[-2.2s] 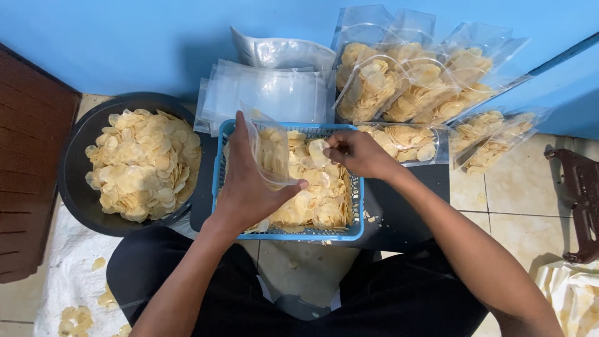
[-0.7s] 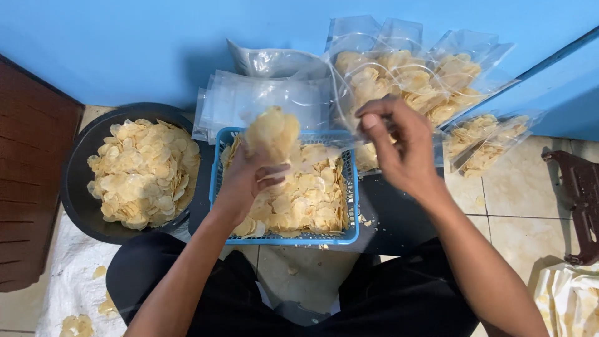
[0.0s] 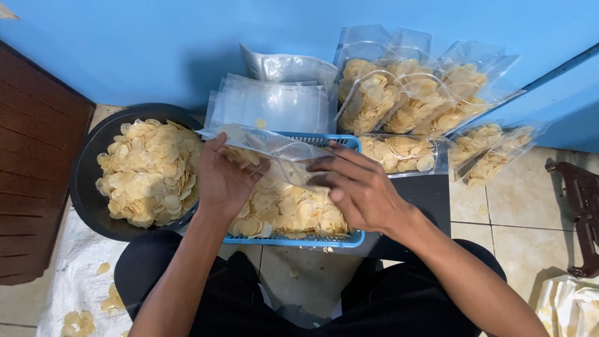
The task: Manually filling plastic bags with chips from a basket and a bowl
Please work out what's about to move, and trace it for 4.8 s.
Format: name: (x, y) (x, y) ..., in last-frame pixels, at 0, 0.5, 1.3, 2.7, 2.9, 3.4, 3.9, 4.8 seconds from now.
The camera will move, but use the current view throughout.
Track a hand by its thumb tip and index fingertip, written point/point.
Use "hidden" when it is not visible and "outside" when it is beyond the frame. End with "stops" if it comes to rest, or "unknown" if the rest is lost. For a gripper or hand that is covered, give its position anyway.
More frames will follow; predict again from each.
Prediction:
clear plastic zip bag: (267, 154) (269, 156) (281, 149) (252, 167) (257, 170) (271, 159) (273, 162) (278, 165)
small stack of yellow chips: hidden hidden hidden (326, 173) (326, 168) (291, 155) hidden hidden
left hand: (225, 130)/(235, 143) (239, 134)/(238, 136) (260, 116)/(274, 120) (230, 139)/(244, 144) (233, 147)/(244, 155) (239, 143)/(258, 138) (241, 141)/(256, 143) (251, 142)/(263, 147)
right hand: (323, 195)/(310, 184) (306, 190)/(307, 157) (310, 182)/(315, 138) (328, 182)/(325, 174) (337, 166)/(328, 156) (299, 167)/(304, 159) (336, 165)/(332, 161) (335, 178)/(330, 176)

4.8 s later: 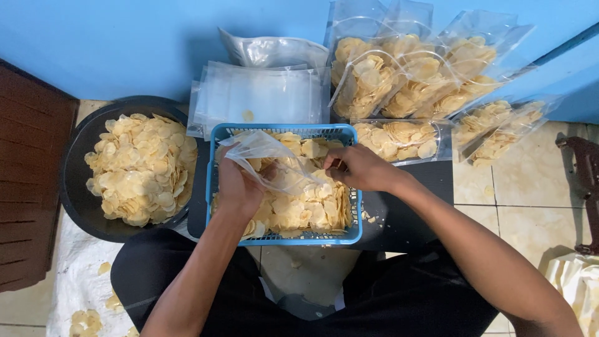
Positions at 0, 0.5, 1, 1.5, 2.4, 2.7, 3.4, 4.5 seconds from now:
small stack of yellow chips: (324, 175) (320, 153) (281, 171) hidden hidden hidden hidden hidden
small stack of yellow chips: hidden hidden hidden hidden (332, 138) (282, 177) hidden hidden
right hand: (330, 171)/(324, 169) (332, 151)/(328, 139) (294, 171)/(292, 164) (335, 167)/(327, 165) (346, 135)/(343, 128) (295, 178)/(293, 177) (318, 189)/(323, 187) (328, 160)/(325, 159)

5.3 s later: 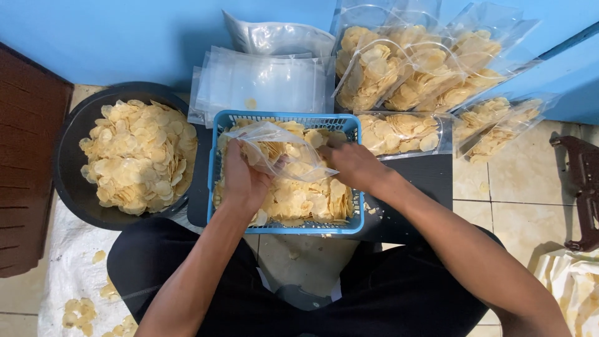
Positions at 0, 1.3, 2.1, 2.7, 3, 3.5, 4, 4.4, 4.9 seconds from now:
small stack of yellow chips: hidden hidden hidden hidden hidden (334, 159) (316, 160) (315, 161) (290, 158)
right hand: (334, 174)/(326, 159) (319, 154)/(321, 140) (353, 122)/(343, 127) (343, 183)/(341, 179) (340, 192)/(338, 191) (337, 160)/(331, 149) (332, 156)/(330, 152) (327, 163)/(339, 162) (317, 161)/(313, 164)

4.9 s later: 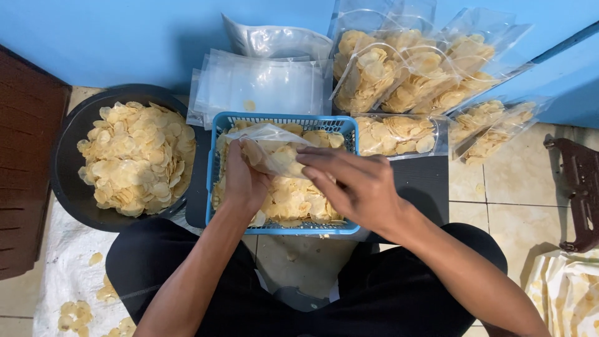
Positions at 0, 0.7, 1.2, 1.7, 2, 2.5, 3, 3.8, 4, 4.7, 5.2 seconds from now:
clear plastic zip bag: (271, 150) (258, 155) (264, 157) (270, 155) (274, 153) (277, 158) (263, 154) (260, 157) (261, 156) (262, 158) (266, 158)
left hand: (243, 137)/(256, 146) (231, 124)/(254, 124) (234, 129)/(258, 129) (234, 131)/(258, 135) (242, 141)/(257, 145) (250, 142)/(259, 143) (244, 134)/(269, 128) (241, 127)/(261, 132) (240, 127)/(259, 134) (232, 130)/(256, 136) (233, 131)/(256, 137)
right hand: (313, 161)/(309, 164) (339, 152)/(338, 150) (334, 150)/(336, 149) (329, 133)/(323, 128) (335, 151)/(332, 145) (294, 160)/(301, 157) (343, 116)/(337, 113) (324, 168)/(321, 160) (332, 163)/(326, 159) (325, 164)/(319, 158) (325, 176)/(315, 166)

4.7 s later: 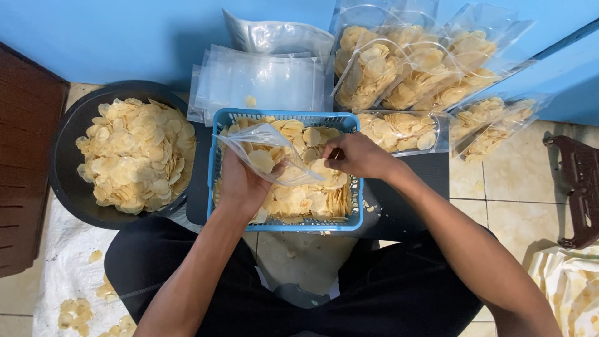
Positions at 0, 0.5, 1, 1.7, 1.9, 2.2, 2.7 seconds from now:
clear plastic zip bag: (265, 154) (268, 155) (272, 155) (278, 153) (278, 153) (279, 154) (286, 155)
small stack of yellow chips: (323, 167) (320, 166) (326, 135) (338, 116) (308, 162) (275, 164) (278, 163)
left hand: (235, 126)/(259, 133) (236, 127)/(259, 133) (238, 130)/(260, 136) (240, 134)/(260, 139) (245, 135)/(264, 140) (249, 140)/(256, 134) (256, 139)/(273, 136)
right hand: (327, 162)/(321, 155) (327, 173)/(317, 164) (329, 134)/(325, 138) (347, 127)/(356, 102) (331, 166)/(325, 157) (309, 162)/(315, 154) (304, 156)/(308, 141)

